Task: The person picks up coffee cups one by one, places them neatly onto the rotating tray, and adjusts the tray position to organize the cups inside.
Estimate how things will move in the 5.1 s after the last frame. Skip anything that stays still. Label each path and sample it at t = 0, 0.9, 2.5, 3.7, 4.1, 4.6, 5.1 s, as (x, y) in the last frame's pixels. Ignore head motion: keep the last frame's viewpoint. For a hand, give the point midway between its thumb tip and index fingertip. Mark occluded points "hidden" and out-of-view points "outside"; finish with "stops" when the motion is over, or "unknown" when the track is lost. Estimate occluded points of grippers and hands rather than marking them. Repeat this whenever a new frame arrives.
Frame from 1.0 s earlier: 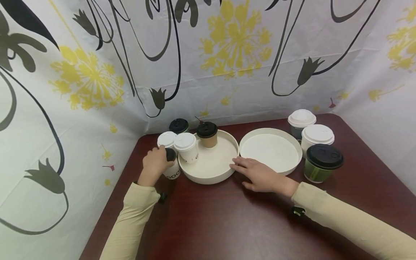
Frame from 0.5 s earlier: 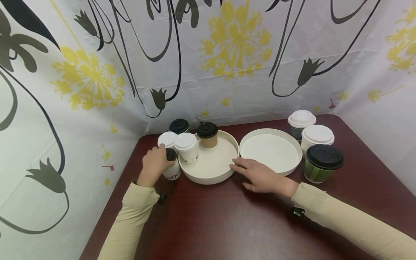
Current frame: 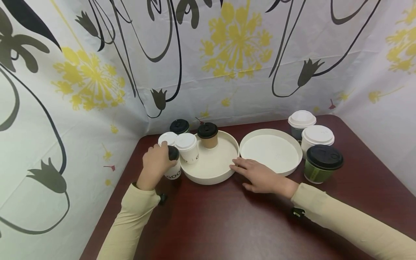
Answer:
white cup with black lid: (171, 163) (177, 160) (188, 156) (193, 159) (194, 161) stops
left hand: (174, 154) (180, 151) (192, 146) (195, 150) (197, 152) stops

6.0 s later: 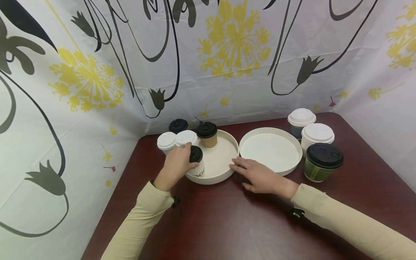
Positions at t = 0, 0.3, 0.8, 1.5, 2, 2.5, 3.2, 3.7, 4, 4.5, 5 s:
white cup with black lid: (195, 162) (195, 162) (191, 160) (191, 160) (191, 160) (191, 161) (191, 160) (189, 159) (188, 158) (186, 156) (185, 153)
white cup with white lid: (187, 143) (187, 143) (187, 143) (187, 143) (187, 143) (188, 142) (188, 142) (189, 140) (190, 139) (193, 137) (195, 136)
brown cup with black lid: (207, 134) (207, 134) (207, 134) (207, 134) (207, 134) (209, 134) (209, 134) (210, 134) (212, 134) (215, 135) (217, 136)
left hand: (198, 155) (198, 155) (214, 159) (227, 185) (225, 190) (225, 189) (224, 191) (219, 191) (216, 191) (211, 190) (207, 189)

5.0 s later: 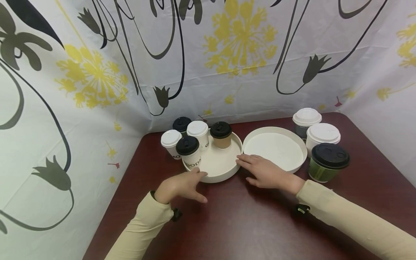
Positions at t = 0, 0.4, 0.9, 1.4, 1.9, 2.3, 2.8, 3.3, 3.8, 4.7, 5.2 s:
left hand: (211, 187) (208, 186) (206, 184) (207, 184) (199, 169) (186, 147) (177, 135) stops

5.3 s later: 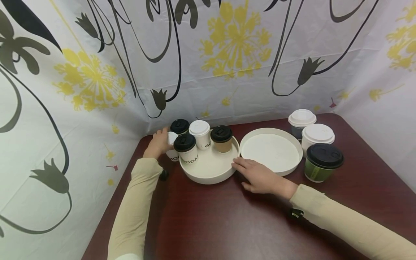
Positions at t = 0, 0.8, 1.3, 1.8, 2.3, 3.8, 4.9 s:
white cup with white lid: (171, 147) (168, 149) (165, 152) (164, 155) (165, 157) (184, 156) (198, 156)
left hand: (174, 137) (170, 140) (168, 142) (168, 144) (169, 146) (186, 146) (202, 147)

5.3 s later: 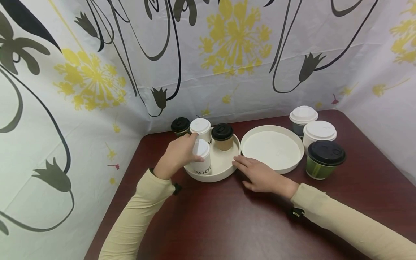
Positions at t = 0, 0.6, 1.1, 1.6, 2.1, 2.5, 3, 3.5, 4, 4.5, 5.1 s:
left hand: (204, 148) (205, 150) (205, 151) (204, 151) (204, 153) (204, 153) (204, 154) (204, 155) (209, 154) (230, 170) (235, 185)

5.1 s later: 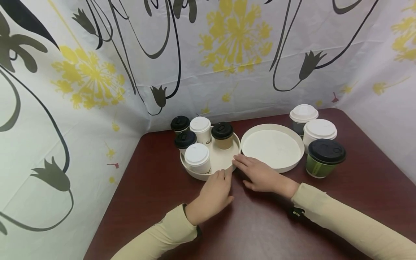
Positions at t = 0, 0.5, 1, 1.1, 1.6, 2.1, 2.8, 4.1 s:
white cup with black lid: (187, 145) (187, 145) (188, 142) (188, 142) (190, 139) (191, 137) stops
white cup with white lid: (198, 159) (198, 159) (196, 158) (195, 158) (192, 157) (190, 155) stops
white cup with white lid: (202, 131) (202, 130) (204, 130) (205, 130) (208, 129) (210, 129) stops
left hand: (235, 184) (233, 184) (230, 179) (229, 178) (223, 177) (218, 176) (212, 166) (182, 114)

